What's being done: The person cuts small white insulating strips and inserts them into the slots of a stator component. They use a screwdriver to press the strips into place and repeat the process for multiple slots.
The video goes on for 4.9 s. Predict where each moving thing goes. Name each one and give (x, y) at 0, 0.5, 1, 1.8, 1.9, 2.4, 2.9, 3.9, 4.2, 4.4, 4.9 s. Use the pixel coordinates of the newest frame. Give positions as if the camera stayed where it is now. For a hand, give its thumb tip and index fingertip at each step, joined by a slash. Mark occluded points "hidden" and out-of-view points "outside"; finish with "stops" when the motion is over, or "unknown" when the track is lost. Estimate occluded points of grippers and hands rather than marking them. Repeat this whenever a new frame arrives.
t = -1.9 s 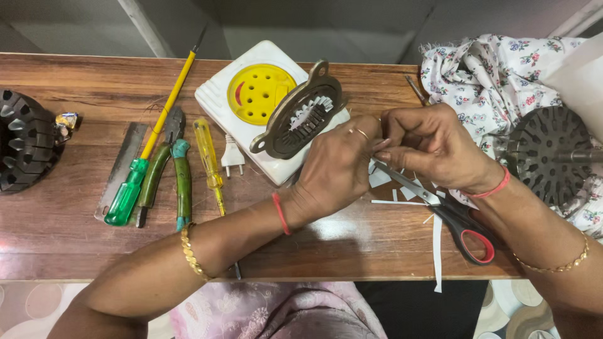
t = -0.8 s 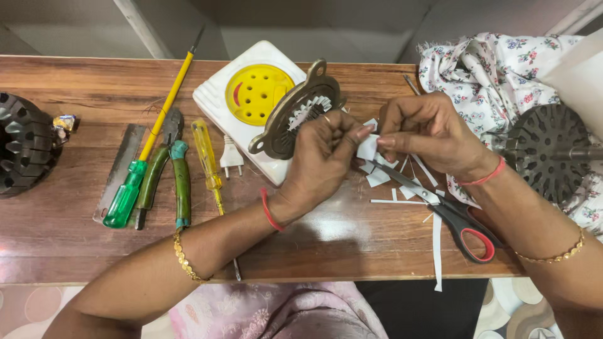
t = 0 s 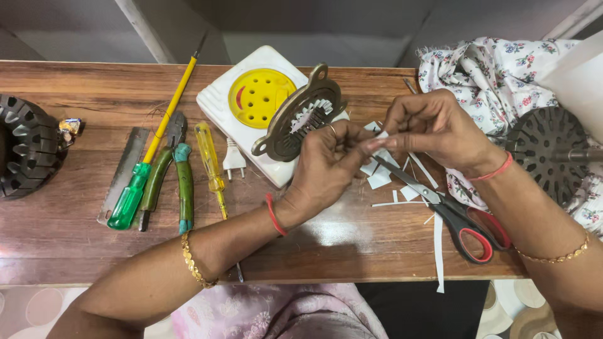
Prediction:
scissors with black and red handles: (449, 209) (444, 207) (470, 199) (476, 203) (475, 202) (472, 201) (470, 194) (465, 210) (465, 212) (464, 215) (467, 210)
small white insulating paper piece: (381, 137) (367, 166) (359, 184) (353, 185) stops
left hand: (374, 145)/(373, 145) (359, 164)/(364, 164) (344, 170)/(339, 172) (339, 227)/(361, 188) (336, 226)/(359, 187) (336, 230)/(348, 211) (333, 233)/(355, 198) (338, 234)/(344, 218) (345, 234)/(347, 220) (341, 234)/(341, 219) (348, 223)/(353, 187)
right hand: (390, 144)/(391, 140) (394, 198)/(397, 167) (422, 168)/(425, 154) (412, 195)/(386, 175) (410, 201)/(385, 178) (402, 202)/(379, 184) (402, 203)/(381, 187) (394, 204)/(384, 195) (393, 204)/(381, 193) (392, 203)/(381, 191) (385, 201)/(380, 191)

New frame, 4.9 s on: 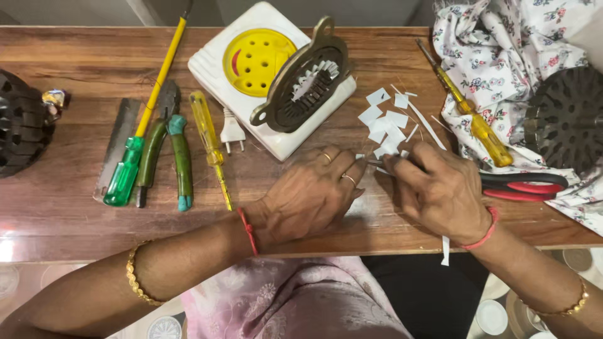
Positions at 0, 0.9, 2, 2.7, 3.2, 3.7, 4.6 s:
scissors with black and red handles: (484, 182) (480, 176) stops
small white insulating paper piece: (360, 156) (360, 166) stops
left hand: (355, 197)/(360, 160) (349, 181)/(364, 161) (344, 173)/(368, 160) (342, 173)/(368, 153) (337, 171)/(370, 153) (335, 174)/(367, 156) (343, 173)/(367, 154)
right hand: (394, 174)/(389, 164) (387, 178)/(393, 169) (402, 182)/(389, 162) (407, 187)/(394, 169) (402, 189)/(392, 175) (401, 184)/(395, 169) (408, 190)/(399, 177)

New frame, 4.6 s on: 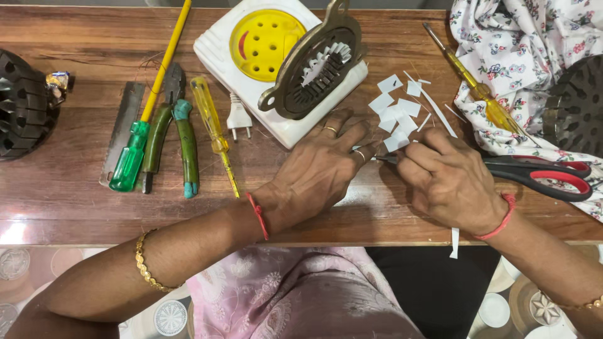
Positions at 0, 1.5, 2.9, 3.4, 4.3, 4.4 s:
scissors with black and red handles: (492, 167) (496, 171) (512, 172) (513, 158) stops
small white insulating paper piece: (372, 158) (370, 161) (370, 162) (363, 157) (394, 116) (392, 115)
left hand: (350, 163)/(375, 143) (352, 166)/(376, 150) (348, 166)/(376, 147) (348, 158)/(375, 106) (388, 121)/(387, 112) (393, 122)/(384, 114)
right hand: (417, 181)/(408, 168) (417, 180)/(404, 162) (429, 163)/(419, 150) (376, 168)/(379, 146) (408, 127)/(409, 119) (401, 123)/(401, 117)

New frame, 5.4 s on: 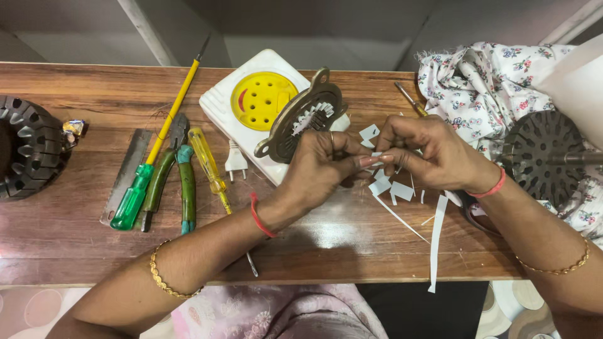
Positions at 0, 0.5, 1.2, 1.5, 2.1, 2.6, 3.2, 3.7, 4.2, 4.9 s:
small white insulating paper piece: (377, 154) (376, 158) (373, 161) (376, 161) (373, 165) (375, 174) (374, 165) (373, 149) (373, 157) (365, 171)
left hand: (371, 158)/(373, 159) (373, 164)/(372, 166) (373, 166)/(366, 171) (377, 171)/(370, 173) (374, 169)/(364, 173) (373, 176)/(359, 178) (376, 172)/(369, 162) (365, 149)/(367, 153) (368, 157)/(370, 161) (357, 162)/(358, 159)
right hand: (385, 158)/(385, 159) (385, 158)/(388, 161) (378, 165)/(383, 169) (387, 162)/(386, 166) (384, 167)/(384, 168) (387, 185)/(378, 178) (383, 167)/(382, 170) (385, 153)/(380, 150) (378, 166)/(380, 165) (372, 172)/(386, 172)

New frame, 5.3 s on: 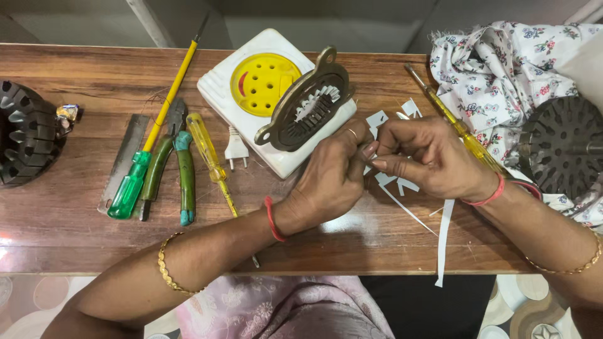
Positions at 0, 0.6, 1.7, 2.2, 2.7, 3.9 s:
scissors with black and red handles: (478, 202) (478, 202) (503, 194) (486, 188) (476, 186) (472, 189)
small white insulating paper piece: (372, 156) (367, 173) (357, 176) stops
left hand: (364, 152)/(363, 152) (374, 160)/(373, 160) (344, 220)/(353, 203) (349, 218)/(357, 197) (348, 216)/(356, 189) (347, 225)/(357, 194)
right hand: (379, 166)/(385, 168) (386, 176)/(391, 176) (421, 185)/(415, 174) (415, 190)/(396, 175) (406, 194)/(394, 182) (406, 194)/(386, 177)

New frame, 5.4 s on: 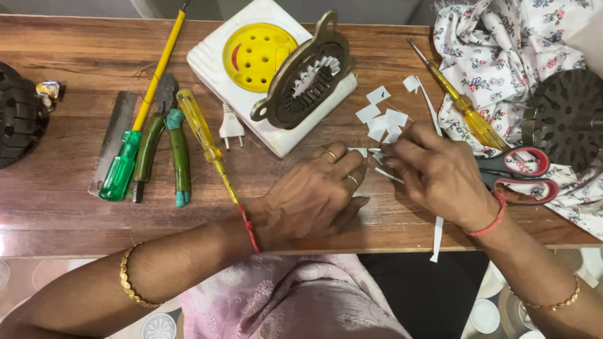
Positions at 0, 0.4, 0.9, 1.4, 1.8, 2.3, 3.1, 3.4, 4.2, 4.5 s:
scissors with black and red handles: (483, 169) (484, 166) (484, 172) (481, 171) (481, 173) (483, 175) (503, 181) stops
small white insulating paper piece: (359, 152) (359, 154) (358, 156) (362, 160) (364, 161) (365, 161) (361, 160) (360, 155) (377, 124) (377, 126)
left hand: (360, 206)/(356, 178) (361, 202)/(359, 177) (354, 189)/(366, 109) (355, 193)/(356, 119) (357, 199)/(356, 130) (354, 191)/(367, 131) (355, 182)/(363, 130) (351, 159)/(361, 146) (374, 144)/(371, 120) (364, 131)/(368, 120)
right hand: (398, 165)/(393, 153) (405, 174)/(390, 158) (401, 173)/(387, 163) (398, 180)/(388, 166) (399, 182)/(387, 167) (397, 178)/(392, 171) (373, 170)/(376, 152) (375, 167)/(378, 155) (390, 133)/(385, 116) (389, 131)/(388, 117)

